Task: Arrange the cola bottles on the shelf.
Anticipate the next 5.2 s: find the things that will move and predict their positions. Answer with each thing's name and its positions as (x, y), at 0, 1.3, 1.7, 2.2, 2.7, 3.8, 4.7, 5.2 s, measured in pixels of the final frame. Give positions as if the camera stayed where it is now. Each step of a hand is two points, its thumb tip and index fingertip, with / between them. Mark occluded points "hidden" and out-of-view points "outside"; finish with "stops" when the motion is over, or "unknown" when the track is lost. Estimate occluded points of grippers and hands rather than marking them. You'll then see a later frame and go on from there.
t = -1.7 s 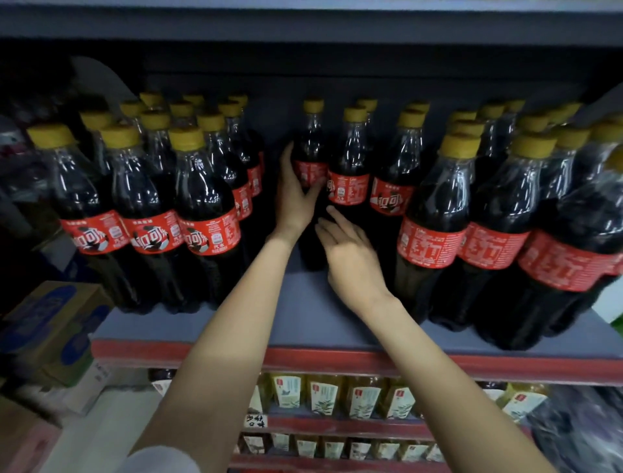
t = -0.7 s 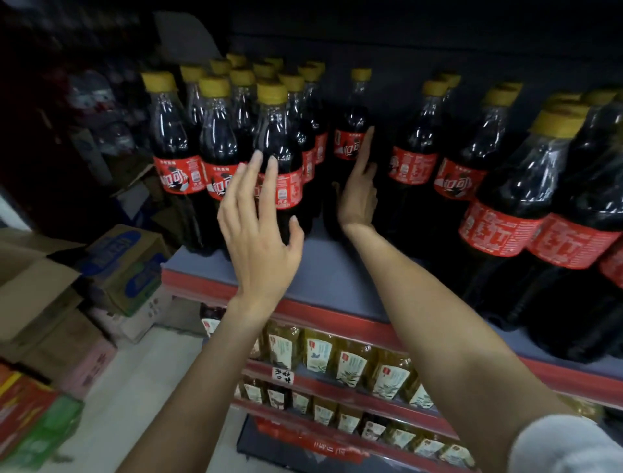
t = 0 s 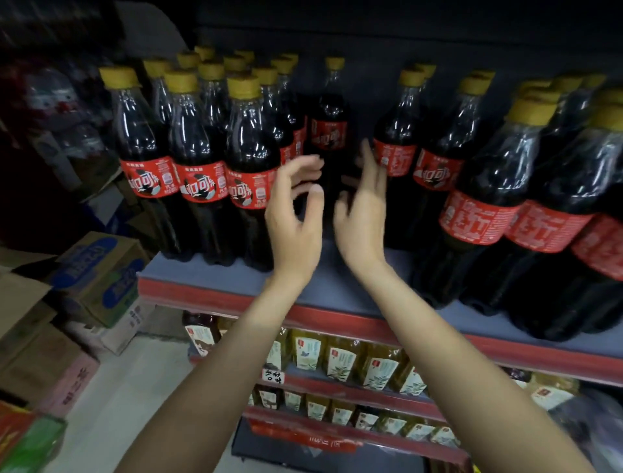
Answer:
cola bottle with yellow cap: (396, 161) (328, 154) (371, 154) (371, 154) (371, 154) (371, 154) hidden hidden
cola bottle with yellow cap: (477, 216) (477, 216) (477, 216) (420, 207) (331, 173) (314, 168) hidden hidden
cola bottle with yellow cap: (438, 171) (438, 171) (438, 171) (438, 171) (438, 171) (439, 174) (324, 198) (308, 194)
left hand: (315, 184)/(317, 159) (323, 163)/(311, 151) (383, 203)/(400, 191) (382, 229)/(394, 206) (315, 215)/(313, 188) (439, 191)/(417, 162) (318, 230)/(292, 186) (305, 227)/(284, 192)
right hand: (349, 198)/(371, 141) (326, 187)/(350, 132) (433, 258)/(426, 234) (378, 253)/(448, 198) (315, 217)/(348, 163) (396, 244)/(435, 203) (312, 240)/(348, 181) (320, 233)/(334, 183)

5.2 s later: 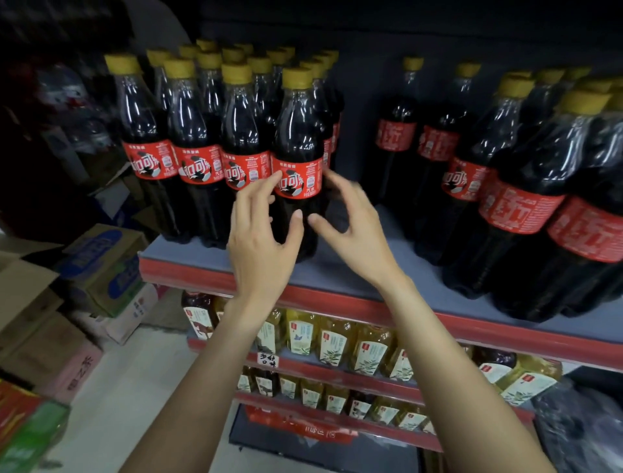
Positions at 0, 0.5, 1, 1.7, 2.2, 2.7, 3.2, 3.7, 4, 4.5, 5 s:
cola bottle with yellow cap: (395, 135) (395, 133) (383, 134) (363, 129) (356, 125) (377, 118) (377, 118) (377, 118) hidden hidden hidden
cola bottle with yellow cap: (468, 179) (468, 179) (468, 179) (468, 179) (468, 179) (468, 179) (452, 177) (375, 150) (361, 141) stops
left hand: (295, 208)/(275, 174) (310, 212)/(277, 162) (305, 213)/(279, 164) (304, 215)/(279, 165) (303, 216)/(279, 165) (418, 188)/(417, 158) (451, 183)/(432, 139) (374, 162)/(352, 135) (364, 159)/(348, 141) (399, 181)/(405, 160) (470, 188)/(483, 182)
right hand: (310, 215)/(325, 168) (372, 152)/(401, 109) (369, 153)/(404, 95) (359, 160)/(387, 102) (349, 158)/(380, 101) (403, 236)/(425, 197) (411, 241)/(463, 204) (363, 198)/(401, 136) (356, 182)/(386, 129) (434, 230)/(428, 205) (466, 262)/(537, 233)

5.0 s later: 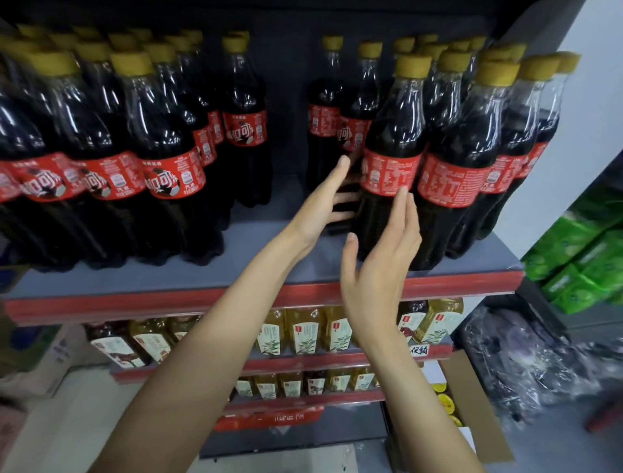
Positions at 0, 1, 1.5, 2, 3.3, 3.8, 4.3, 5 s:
cola bottle with yellow cap: (389, 172) (239, 147) (238, 147) (238, 147) hidden hidden hidden hidden
cola bottle with yellow cap: (356, 134) (356, 134) (356, 134) (340, 144) (231, 171) stops
cola bottle with yellow cap: (324, 120) (324, 120) (324, 120) (324, 120) (326, 120) (309, 117) (295, 114) (285, 113)
left hand: (347, 160)/(363, 152) (238, 176)/(221, 152) (318, 158)/(319, 137) (317, 163)/(324, 139) (254, 214)/(210, 166) (249, 215)/(213, 164) (247, 216)/(211, 164) (268, 215)/(249, 183)
right hand: (358, 231)/(406, 192) (233, 185)/(264, 134) (332, 189)/(356, 144) (326, 183)/(372, 123) (313, 152)/(342, 116) (294, 150)/(330, 94) (283, 149)/(320, 96) (313, 153)/(310, 130)

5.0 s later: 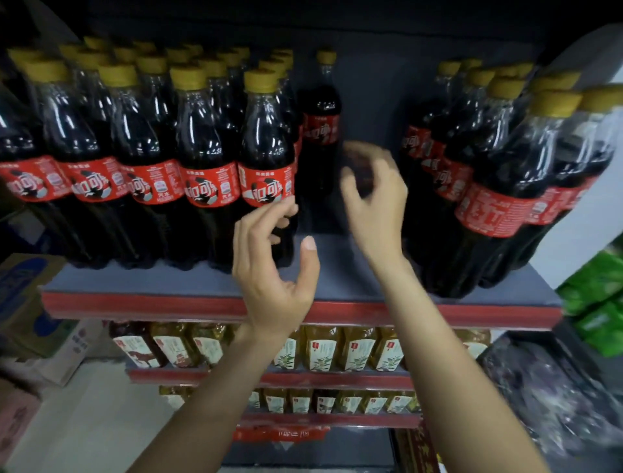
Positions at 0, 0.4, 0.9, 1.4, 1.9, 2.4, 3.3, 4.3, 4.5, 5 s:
cola bottle with yellow cap: (494, 210) (496, 211) (390, 195) (351, 176) (326, 148) (323, 144) (323, 144) hidden hidden hidden
cola bottle with yellow cap: (453, 178) (453, 178) (453, 178) (453, 178) (453, 178) (453, 178) (373, 172) (325, 163) stops
left hand: (304, 232)/(289, 199) (458, 239)/(456, 197) (366, 216)/(364, 182) (297, 210)/(286, 179) (286, 219)/(260, 166) (292, 216)/(277, 181) (348, 195)/(352, 168) (355, 215)/(344, 181) (404, 185)/(403, 161) (430, 197)/(406, 155)
right hand: (350, 172)/(349, 148) (462, 265)/(522, 231) (366, 240)/(413, 179) (331, 219)/(371, 151) (314, 185)/(345, 130) (315, 179)/(355, 125) (359, 214)/(399, 159) (378, 204)/(393, 160) (415, 218)/(449, 179) (417, 222)/(456, 175)

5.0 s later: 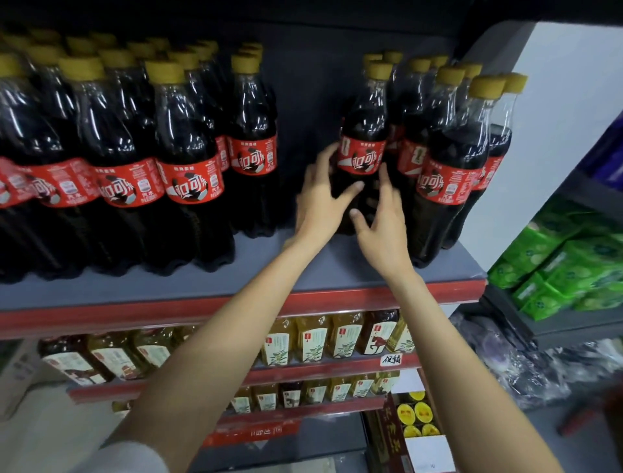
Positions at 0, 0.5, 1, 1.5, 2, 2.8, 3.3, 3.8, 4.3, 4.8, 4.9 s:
cola bottle with yellow cap: (361, 155) (281, 177) (254, 178) stops
cola bottle with yellow cap: (447, 181) (447, 181) (447, 181) (447, 181) (448, 183) (308, 138) (299, 124) (298, 122) (300, 121) hidden hidden
cola bottle with yellow cap: (355, 132) (355, 132) (355, 132) (355, 132) (355, 132) (355, 132) (355, 132) (355, 132) (357, 132) (313, 139) (307, 138)
left hand: (361, 184)/(336, 145) (281, 219)/(247, 175) (252, 236)/(222, 177) (255, 223)/(239, 184) (417, 208)/(409, 169) (274, 208)/(221, 165) (267, 210)/(223, 168) (294, 204)/(292, 172) (333, 136)/(335, 134) (305, 157)/(294, 141) (302, 157)/(289, 142)
right hand: (352, 210)/(384, 162) (280, 225)/(303, 171) (294, 179)/(304, 155) (301, 199)/(306, 175) (411, 229)/(478, 183) (306, 180)/(327, 118) (303, 163)/(319, 109) (299, 171)/(316, 113) (339, 193)/(368, 143) (317, 183)/(334, 125) (310, 182)/(328, 124)

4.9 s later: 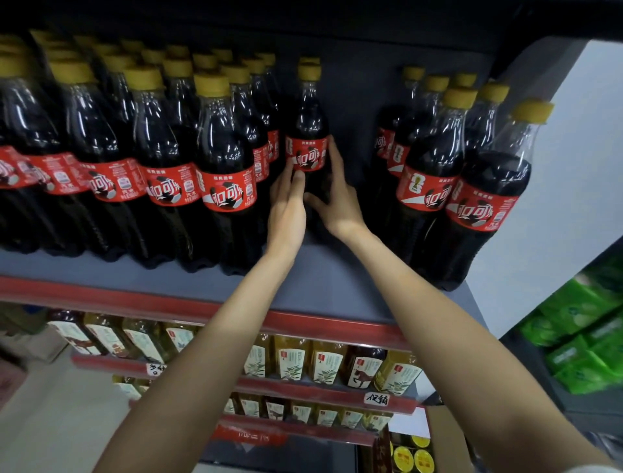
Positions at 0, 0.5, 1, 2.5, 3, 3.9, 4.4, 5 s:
cola bottle with yellow cap: (425, 188) (425, 188) (421, 188) (297, 171) (297, 171) hidden hidden hidden
cola bottle with yellow cap: (480, 205) (480, 205) (480, 205) (480, 205) (429, 207) (283, 191) (275, 194) (275, 194)
cola bottle with yellow cap: (399, 158) (399, 158) (399, 158) (399, 158) (399, 158) (399, 158) (399, 158) (377, 166)
left hand: (295, 171)/(289, 154) (313, 184)/(311, 164) (426, 218)/(398, 173) (368, 227)/(371, 203) (394, 246)/(397, 193) (267, 234)/(258, 193) (401, 198)/(376, 154) (381, 198)/(355, 142)
right hand: (308, 196)/(333, 139) (336, 202)/(338, 166) (405, 257)/(431, 216) (452, 255)/(449, 235) (403, 251)/(460, 198) (278, 240)/(318, 176) (440, 216)/(445, 182) (380, 207)/(410, 148)

